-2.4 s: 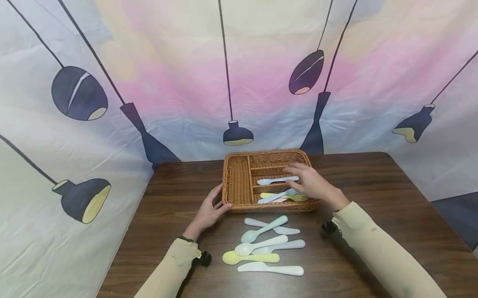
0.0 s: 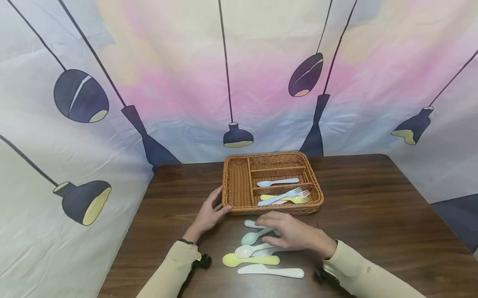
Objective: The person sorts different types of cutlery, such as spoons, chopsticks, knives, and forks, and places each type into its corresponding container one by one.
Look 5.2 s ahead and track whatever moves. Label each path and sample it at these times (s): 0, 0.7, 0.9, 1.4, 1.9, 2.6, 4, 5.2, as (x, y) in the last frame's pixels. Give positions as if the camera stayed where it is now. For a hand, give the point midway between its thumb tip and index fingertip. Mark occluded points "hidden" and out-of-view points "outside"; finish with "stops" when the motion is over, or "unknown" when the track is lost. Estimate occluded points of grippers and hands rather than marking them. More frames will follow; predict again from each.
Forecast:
white plastic spoon: (261, 247) (261, 247) (261, 247) (262, 247) (261, 246) (268, 220) (277, 188) (276, 183)
right hand: (253, 234) (253, 243) (254, 244) (256, 248) (257, 247) (266, 221) (275, 188) (276, 176)

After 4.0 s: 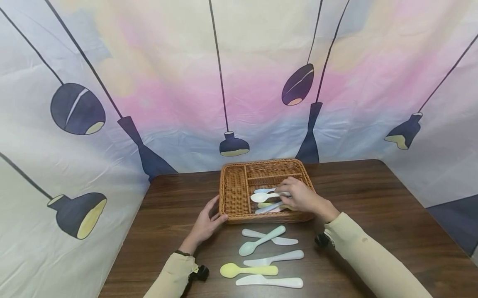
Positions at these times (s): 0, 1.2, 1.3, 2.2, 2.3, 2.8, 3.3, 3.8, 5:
right hand: (272, 195) (273, 184) (273, 184) (269, 192) (268, 194) (262, 208) (258, 224) (254, 239) (261, 241)

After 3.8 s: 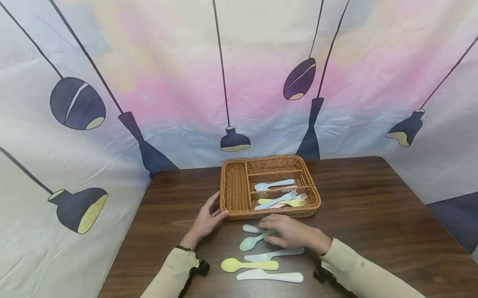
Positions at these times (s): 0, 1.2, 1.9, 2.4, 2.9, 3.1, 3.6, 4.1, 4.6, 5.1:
mint green plastic spoon: (262, 236) (264, 236) (271, 231) (276, 223) (276, 214) (277, 208) (278, 196) (275, 185) (275, 178) (274, 184)
right hand: (255, 234) (262, 237) (272, 230) (275, 224) (277, 214) (278, 209) (278, 196) (276, 186) (275, 178) (276, 175)

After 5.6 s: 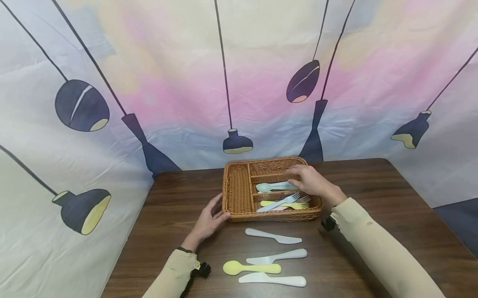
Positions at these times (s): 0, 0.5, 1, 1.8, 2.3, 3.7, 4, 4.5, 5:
yellow plastic spoon: (252, 268) (252, 268) (252, 268) (252, 268) (252, 268) (252, 268) (252, 268) (241, 271) (242, 273)
right hand: (280, 178) (279, 183) (273, 192) (257, 228) (250, 239) (230, 267) (226, 268) (223, 272) (226, 275)

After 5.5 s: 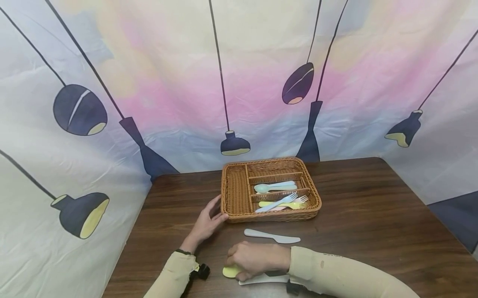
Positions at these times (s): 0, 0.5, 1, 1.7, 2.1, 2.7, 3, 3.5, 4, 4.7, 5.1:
yellow plastic spoon: (241, 272) (251, 266) (258, 250) (270, 220) (270, 209) (270, 193) (270, 188) (268, 186) (274, 188) stops
right hand: (227, 276) (225, 270) (231, 252) (247, 221) (252, 211) (254, 193) (254, 189) (253, 186) (256, 179) (259, 181) (260, 186)

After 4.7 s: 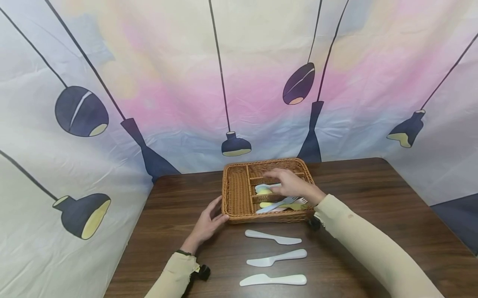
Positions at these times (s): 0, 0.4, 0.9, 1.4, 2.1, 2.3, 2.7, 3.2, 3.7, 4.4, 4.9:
pale blue plastic knife: (273, 238) (273, 238) (273, 238) (273, 238) (273, 238) (273, 238) (273, 238) (272, 237) (274, 240) (274, 219) (274, 190)
right hand: (260, 182) (261, 187) (260, 198) (261, 213) (263, 236) (264, 237) (266, 239) (269, 240) (271, 242) (272, 221) (273, 191)

